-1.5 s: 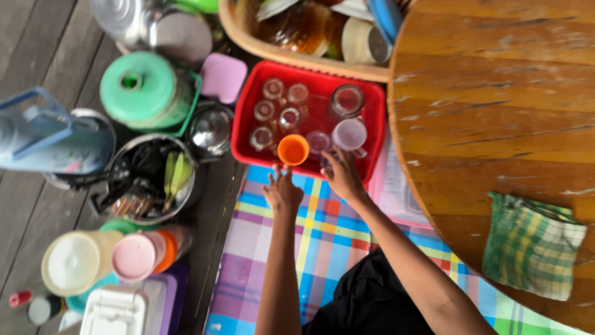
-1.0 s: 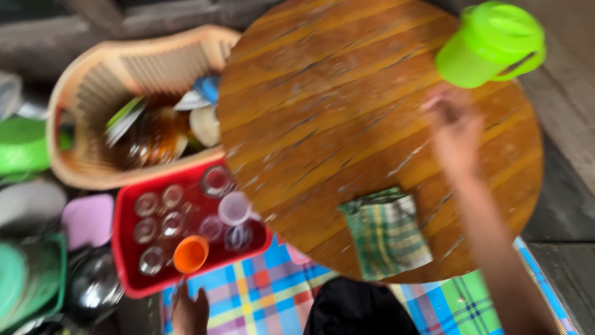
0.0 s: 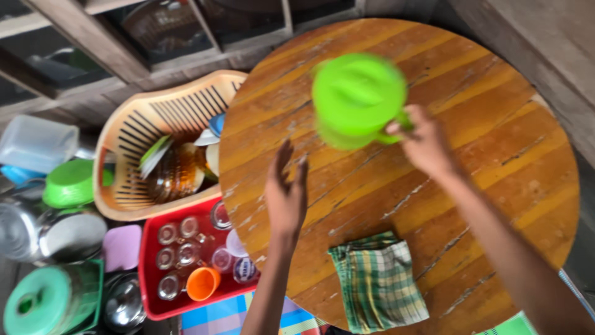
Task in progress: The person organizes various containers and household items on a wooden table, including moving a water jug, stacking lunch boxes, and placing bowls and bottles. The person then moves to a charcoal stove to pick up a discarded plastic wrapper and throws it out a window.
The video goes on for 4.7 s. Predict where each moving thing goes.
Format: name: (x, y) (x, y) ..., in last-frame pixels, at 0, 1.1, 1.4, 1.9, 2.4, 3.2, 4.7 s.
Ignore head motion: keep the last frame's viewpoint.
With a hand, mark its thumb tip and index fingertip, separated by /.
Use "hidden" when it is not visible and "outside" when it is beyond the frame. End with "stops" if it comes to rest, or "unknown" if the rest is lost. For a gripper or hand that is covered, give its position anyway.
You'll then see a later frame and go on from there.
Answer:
green plastic water jug: (359, 100) (287, 149) (287, 145) (315, 139) stops
green plaid folded cloth: (378, 282) (378, 282) (378, 282) (365, 291) outside outside outside
left hand: (302, 162)/(286, 143) (257, 160)/(232, 151) (254, 158)/(230, 149) (292, 270)/(270, 251) outside outside outside
right hand: (394, 128)/(394, 124) (297, 188)/(301, 156) (338, 227)/(338, 208) (361, 288)/(370, 275) (306, 322)/(305, 306) outside outside

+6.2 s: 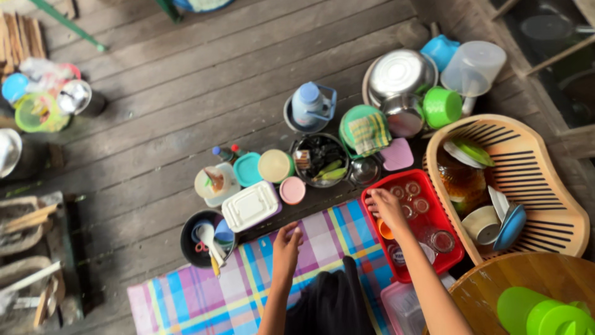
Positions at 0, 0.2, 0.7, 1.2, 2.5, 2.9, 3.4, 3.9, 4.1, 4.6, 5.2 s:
steel pot with bananas and black bag: (321, 160) (321, 160) (321, 160) (321, 171) (343, 153) (420, 159) outside outside outside outside outside
left hand: (298, 231)/(296, 225) (297, 228)/(297, 223) (288, 174)/(286, 175) (293, 152)/(288, 154) (310, 122)/(307, 130) (390, 112)/(389, 118) outside outside outside outside outside
right hand: (374, 192)/(368, 193) (370, 192)/(364, 194) (365, 188)/(362, 195) (351, 182)/(349, 188) (382, 174)/(378, 175) (475, 199)/(467, 197) outside outside outside outside outside

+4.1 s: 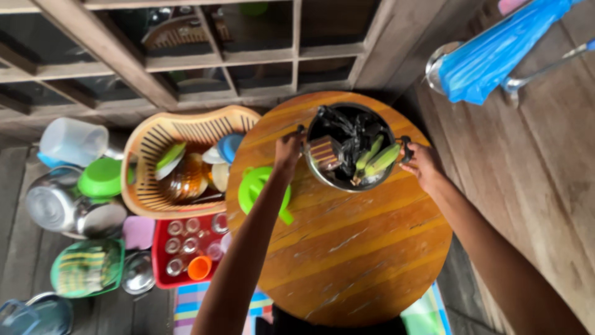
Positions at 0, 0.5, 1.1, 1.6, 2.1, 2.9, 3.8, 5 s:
steel pot with bananas and black bag: (351, 146) (353, 127) (349, 107) (351, 98) (345, 91) stops
steel pot with black handles: (46, 315) (46, 315) (46, 315) (46, 315) (46, 315) (46, 315) (46, 315) outside
light blue thermos: (28, 318) (28, 318) (28, 318) (28, 318) (28, 318) (28, 318) (28, 318) outside
left hand: (302, 134)/(304, 140) (316, 111)/(319, 116) (316, 93)/(318, 97) (387, 143)/(379, 144) (343, 234)/(339, 234) outside outside outside
right hand: (411, 145)/(405, 147) (402, 123)/(403, 122) (397, 98)/(395, 97) (402, 84)/(408, 81) (386, 94)/(384, 94) outside outside outside/(38, 331)

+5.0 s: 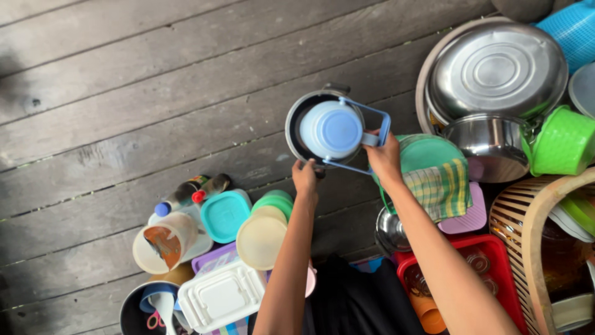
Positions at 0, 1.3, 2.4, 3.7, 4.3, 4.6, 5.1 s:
steel pot with black handles: (321, 128) (469, 119) outside outside outside stops
light blue thermos: (333, 130) outside outside outside outside outside outside
left hand: (312, 161)/(303, 160) (388, 241)/(389, 252) unknown
right hand: (361, 137)/(367, 137) outside unknown

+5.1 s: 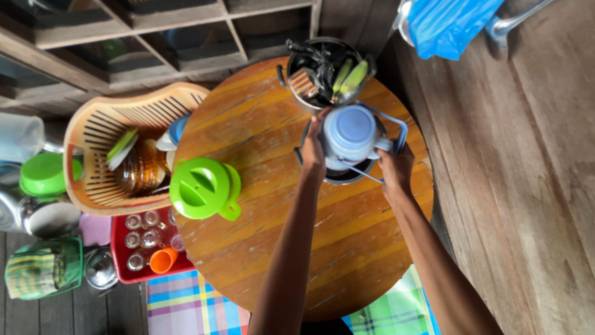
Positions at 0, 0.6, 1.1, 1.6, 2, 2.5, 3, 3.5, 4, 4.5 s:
left hand: (314, 117)/(331, 110) (321, 125)/(322, 113) (344, 129)/(337, 113) (212, 299)/(184, 284) outside outside outside outside outside outside
right hand: (378, 149)/(384, 144) (369, 160)/(399, 142) (365, 124)/(360, 107) (342, 217)/(336, 217) outside outside outside outside outside outside

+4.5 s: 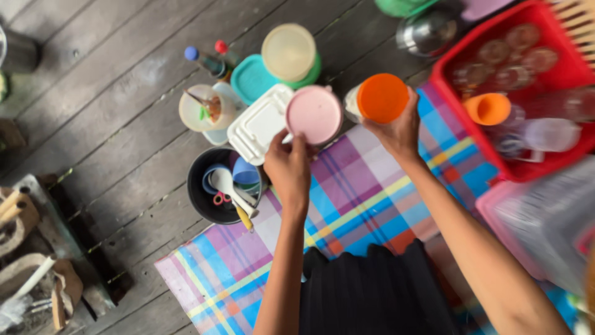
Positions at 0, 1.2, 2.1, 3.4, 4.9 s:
small pink-lidded container: (313, 115) outside outside outside hidden
orange-lidded jar: (379, 99) outside outside outside hidden
left hand: (300, 133)/(294, 126) outside outside outside outside/(438, 320)
right hand: (361, 118)/(403, 85) outside outside outside outside

